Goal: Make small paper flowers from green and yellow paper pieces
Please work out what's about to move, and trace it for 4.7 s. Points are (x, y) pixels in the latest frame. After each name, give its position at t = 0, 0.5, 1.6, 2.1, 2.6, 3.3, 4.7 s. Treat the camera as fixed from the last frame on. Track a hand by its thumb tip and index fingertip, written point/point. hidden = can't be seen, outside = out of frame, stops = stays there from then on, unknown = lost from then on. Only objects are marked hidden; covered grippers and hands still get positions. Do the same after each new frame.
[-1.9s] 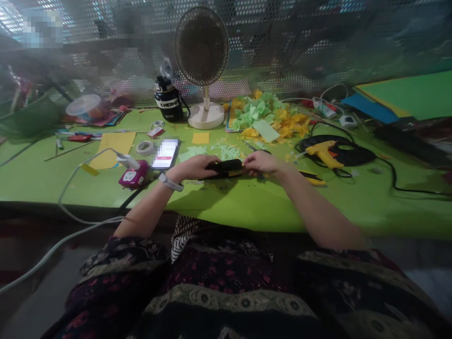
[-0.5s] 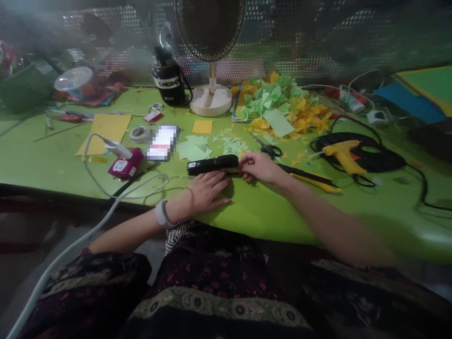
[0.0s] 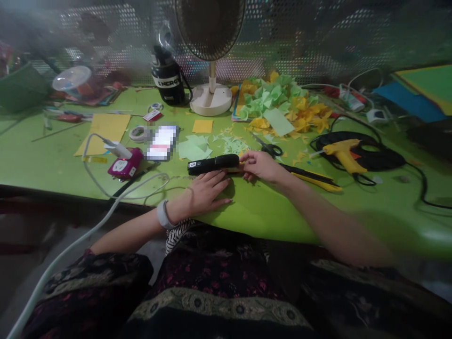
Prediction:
black stapler: (213, 165) (218, 165) (226, 167) stops
folded green and yellow paper piece: (241, 165) (243, 157) (250, 152) (250, 154) (248, 156) (237, 182) (241, 158)
left hand: (229, 200)/(230, 180) (221, 181)/(223, 163) (247, 153)/(247, 141) (247, 154)/(247, 145) (244, 156)/(241, 156) (226, 153)/(224, 157) (237, 147)/(237, 148)
right hand: (234, 168)/(241, 163) (239, 163)/(244, 158) (251, 145)/(256, 147) (247, 151)/(255, 154) (246, 153)/(253, 154) (238, 180)/(246, 179) (237, 167)/(239, 165)

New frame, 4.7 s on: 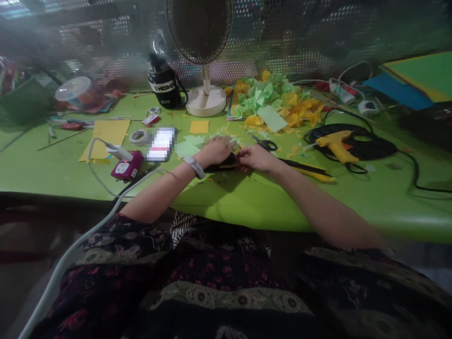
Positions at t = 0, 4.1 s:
left hand: (233, 145)/(234, 146) (244, 134)/(245, 140)
right hand: (234, 164)/(236, 162) (199, 135)/(208, 149)

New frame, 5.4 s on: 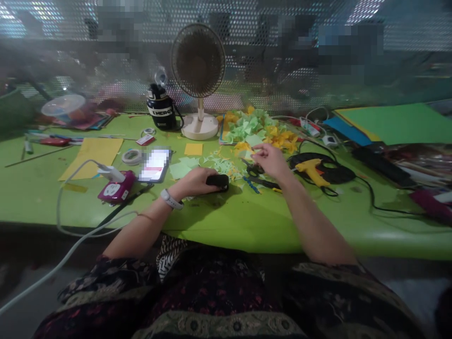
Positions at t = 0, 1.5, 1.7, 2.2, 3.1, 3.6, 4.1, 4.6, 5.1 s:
folded green and yellow paper piece: (249, 153) (224, 165) (224, 165) (225, 165) (228, 174) (225, 175) (225, 176) (224, 175) (222, 162)
left hand: (221, 188)/(217, 184) (221, 166)/(218, 157) (221, 167)/(219, 157) (222, 167)/(219, 158) (226, 175)/(222, 177) (226, 177)/(220, 180) (226, 173)/(219, 181) (224, 168)/(220, 175) (218, 166)/(222, 156)
right hand: (249, 159)/(248, 154) (228, 165)/(229, 162) (229, 165)/(230, 162) (228, 168)/(229, 164) (225, 176)/(221, 169) (228, 174)/(223, 171) (225, 168)/(229, 174) (229, 170)/(231, 173) (226, 170)/(227, 174)

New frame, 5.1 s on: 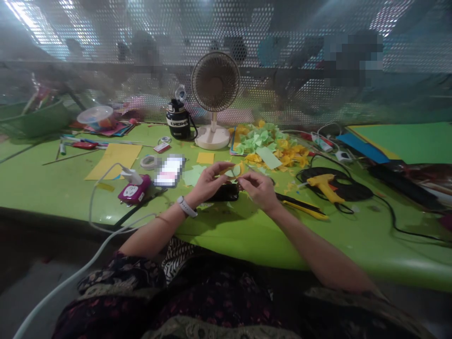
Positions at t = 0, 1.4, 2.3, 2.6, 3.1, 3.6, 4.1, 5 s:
right hand: (238, 180)/(239, 183) (241, 177)/(244, 179) (239, 177)/(243, 180) (240, 177)/(243, 180) (240, 178)/(243, 175) (242, 180)/(243, 171) (242, 180)/(241, 173) (242, 177)/(238, 175)

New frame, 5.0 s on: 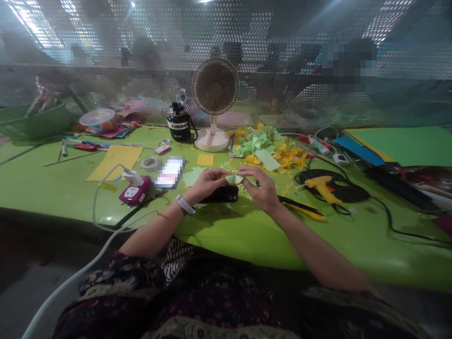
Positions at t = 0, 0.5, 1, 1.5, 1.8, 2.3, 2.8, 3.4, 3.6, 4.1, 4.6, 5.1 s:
folded green and yellow paper piece: (234, 179) (234, 179) (234, 180) (232, 180) (231, 179) (228, 174) (225, 173) (233, 174) (235, 178) (245, 178) stops
left hand: (232, 179)/(234, 176) (233, 180)/(235, 177) (235, 182)/(238, 179) (234, 183)/(237, 179) (232, 182)/(236, 178) (232, 176)/(233, 172) (231, 174)/(232, 172) (227, 177)/(233, 168) (228, 177)/(234, 174) (223, 166)/(226, 160) stops
right hand: (241, 178)/(237, 176) (241, 180)/(234, 177) (242, 184)/(232, 175) (240, 186)/(230, 178) (239, 188)/(229, 179) (230, 191)/(228, 168) (223, 197)/(223, 170) (238, 176)/(240, 178) (235, 178)/(237, 180) (247, 172)/(247, 173) stops

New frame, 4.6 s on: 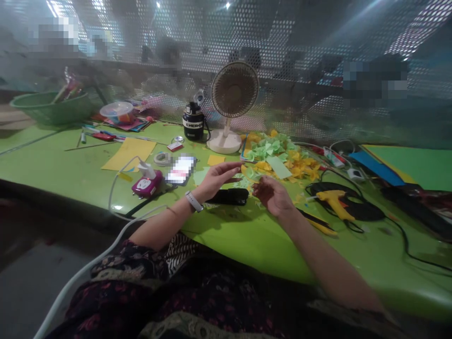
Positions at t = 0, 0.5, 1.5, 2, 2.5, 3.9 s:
folded green and yellow paper piece: (256, 182) (256, 181) (247, 179) stops
left hand: (240, 170)/(242, 165) (239, 170)/(242, 166) (243, 180)/(245, 175) (244, 179)/(245, 176) (242, 181)/(245, 175) (236, 181)/(245, 179)
right hand: (259, 178)/(261, 178) (259, 179)/(260, 178) (261, 176)/(256, 179) (259, 179)/(256, 181) (255, 182)/(253, 182) (253, 184)/(243, 179)

